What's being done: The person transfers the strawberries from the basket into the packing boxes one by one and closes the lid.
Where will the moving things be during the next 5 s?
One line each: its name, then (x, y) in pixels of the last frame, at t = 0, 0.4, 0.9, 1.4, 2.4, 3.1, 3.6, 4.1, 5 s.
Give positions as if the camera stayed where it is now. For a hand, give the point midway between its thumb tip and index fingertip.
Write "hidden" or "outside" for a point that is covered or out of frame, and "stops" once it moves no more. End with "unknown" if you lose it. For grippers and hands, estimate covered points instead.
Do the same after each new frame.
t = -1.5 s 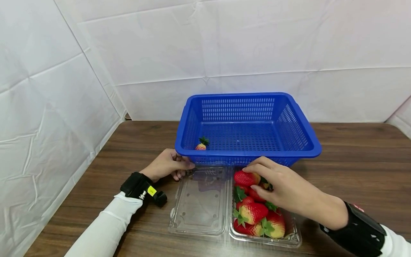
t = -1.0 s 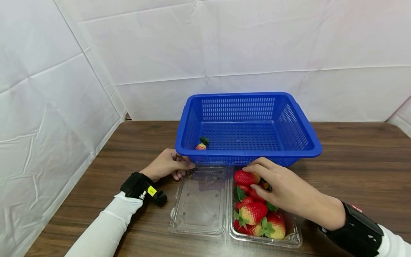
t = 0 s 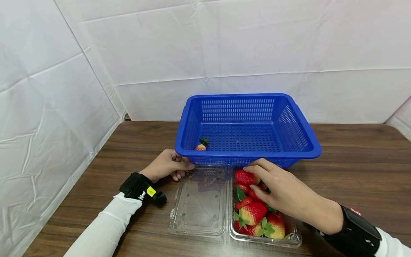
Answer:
right hand: (248, 178) (248, 178) (249, 178) (249, 178) (248, 175) (265, 152) (278, 143) (274, 140) (254, 139)

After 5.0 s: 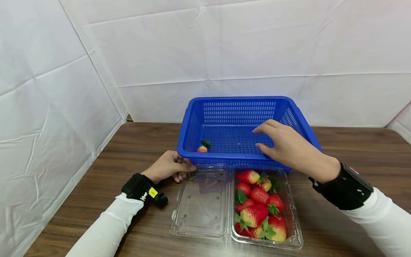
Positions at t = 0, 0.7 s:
right hand: (255, 141) (242, 141)

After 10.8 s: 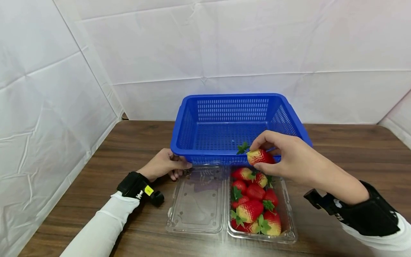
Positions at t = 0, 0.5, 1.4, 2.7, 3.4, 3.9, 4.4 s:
red strawberry with yellow top and green leaves: (260, 158) (262, 169) (267, 177) (268, 180) stops
right hand: (253, 159) (255, 169) (260, 180) (259, 184) (259, 181) (271, 168) (279, 170)

